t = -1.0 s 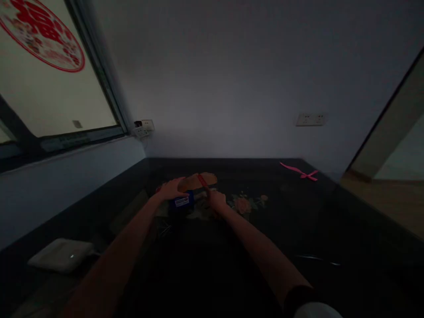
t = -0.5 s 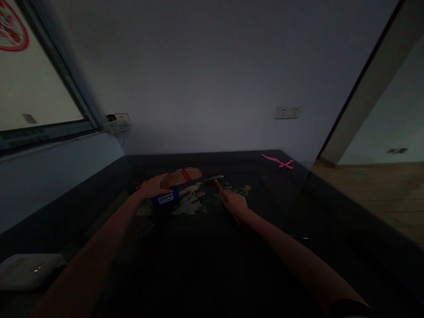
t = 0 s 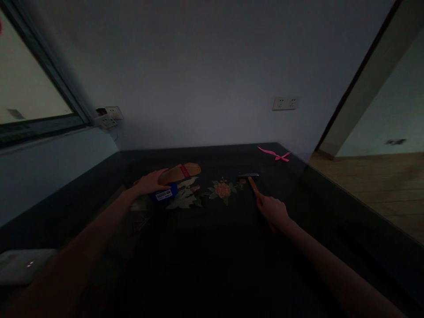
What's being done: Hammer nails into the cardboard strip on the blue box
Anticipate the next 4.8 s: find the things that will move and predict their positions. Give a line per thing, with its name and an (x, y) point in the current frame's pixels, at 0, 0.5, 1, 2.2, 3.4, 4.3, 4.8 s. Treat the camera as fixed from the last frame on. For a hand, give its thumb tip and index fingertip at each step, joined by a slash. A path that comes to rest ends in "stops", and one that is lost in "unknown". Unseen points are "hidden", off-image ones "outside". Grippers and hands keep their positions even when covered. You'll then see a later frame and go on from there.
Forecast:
wooden-handled hammer: (256, 190) (265, 196) (267, 200) (268, 199) (268, 200) (268, 199) (273, 203)
cardboard strip on blue box: (170, 180) (212, 188) (215, 188) (215, 188) (215, 188) (217, 188) (229, 199)
left hand: (171, 188)/(168, 169) (212, 199)/(211, 174) (177, 186)/(178, 177) (216, 254)/(235, 240) (230, 273)/(251, 260) (215, 201)/(221, 174) (225, 214)/(234, 183)
right hand: (257, 205)/(260, 200) (267, 206)/(263, 195) (272, 210)/(266, 198) (273, 212)/(266, 199) (273, 211)/(267, 199) (272, 211)/(266, 199) (268, 222)/(269, 215)

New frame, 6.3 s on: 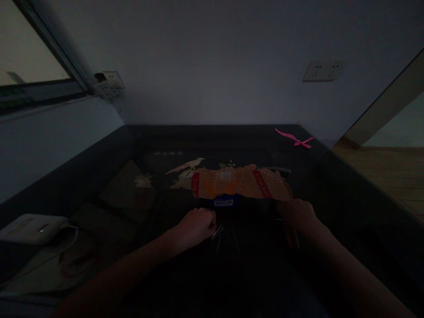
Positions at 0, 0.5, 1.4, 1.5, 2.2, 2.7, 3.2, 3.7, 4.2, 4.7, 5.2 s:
wooden-handled hammer: (289, 193) (290, 192) (295, 183) (296, 183) (247, 165) (240, 169) (235, 176) (236, 178) (236, 173) (235, 176) (234, 180)
thin steel nail: (215, 228) (213, 170) (213, 171) (213, 171) (214, 172) (213, 173) (213, 174) stops
left hand: (213, 226)/(212, 228) (210, 173)/(212, 169) (211, 173)/(212, 171) (211, 173)/(212, 172) (211, 174)/(212, 173) (212, 174)/(213, 174) (211, 175)/(212, 174) (211, 174)/(212, 173) (211, 175)/(212, 174) (211, 175)/(211, 172) (211, 176)/(211, 168)

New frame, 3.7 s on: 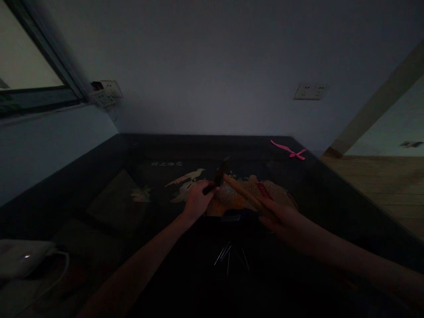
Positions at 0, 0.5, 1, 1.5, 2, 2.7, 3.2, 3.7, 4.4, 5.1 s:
wooden-handled hammer: (245, 194) (246, 189) (245, 192) (244, 196) (246, 192) (271, 204) (288, 210) (292, 215) (290, 216) (288, 214)
thin steel nail: hidden hidden hidden hidden hidden hidden hidden (217, 254) (209, 240) (211, 205)
left hand: (216, 189)/(218, 187) (217, 189)/(217, 188) (216, 189)/(217, 186) (216, 190)/(216, 182) (217, 189)/(216, 182) (217, 189)/(217, 183) (209, 188)/(211, 182) (210, 262)/(213, 258) (201, 239)/(205, 240) (209, 206)/(206, 206)
right hand: (261, 217)/(247, 206) (262, 215)/(247, 201) (261, 217)/(246, 204) (261, 219)/(247, 209) (261, 216)/(248, 206) (281, 233)/(271, 218) (292, 241)/(282, 223) (296, 247)/(283, 227) stops

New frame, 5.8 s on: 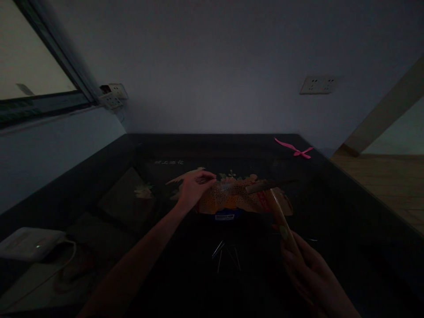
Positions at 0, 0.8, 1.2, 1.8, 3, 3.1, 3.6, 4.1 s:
wooden-handled hammer: (278, 213) (275, 202) (243, 191) (240, 186) (241, 192) stops
right hand: (282, 248)/(276, 230) (280, 237)/(270, 216) (253, 214)/(240, 204) (250, 214)/(237, 203) (255, 218)/(241, 205) stops

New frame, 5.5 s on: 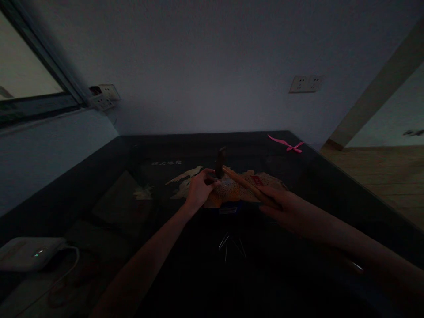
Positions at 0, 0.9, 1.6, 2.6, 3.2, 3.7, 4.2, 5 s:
wooden-handled hammer: (244, 184) (244, 187) (259, 186) (280, 195) (277, 196) stops
thin steel nail: hidden hidden hidden (225, 238) (218, 233) (218, 235) (218, 201) (222, 177)
left hand: (219, 183)/(216, 175) (219, 183)/(216, 175) (219, 182)/(218, 177) (220, 243)/(222, 238) (212, 238)/(213, 239) (208, 234)/(211, 235) (213, 198)/(215, 198) (220, 180)/(223, 175)
right hand: (259, 206)/(244, 196) (259, 208)/(245, 200) (269, 214)/(260, 200) (283, 222)/(275, 206) (282, 224)/(273, 208) (282, 224)/(274, 208) (283, 223)/(274, 207) (279, 222)/(272, 207)

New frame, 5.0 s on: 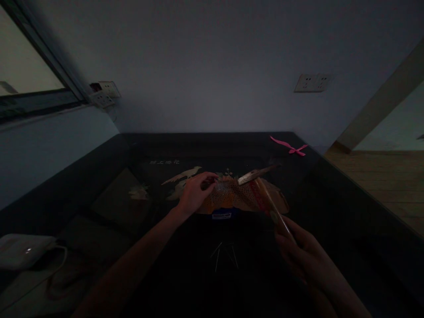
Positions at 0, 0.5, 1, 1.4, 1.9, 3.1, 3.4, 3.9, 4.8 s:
wooden-handled hammer: (271, 204) (267, 204) (249, 184) (241, 183) (242, 191) (241, 194) (242, 190) (242, 194) (242, 189)
right hand: (273, 233)/(268, 215) (270, 233)/(265, 215) (261, 218)/(249, 195) (255, 212)/(236, 201) (256, 218)/(242, 205) (257, 218)/(240, 207) (256, 218)/(241, 209) (256, 218)/(241, 210) (257, 218)/(241, 206)

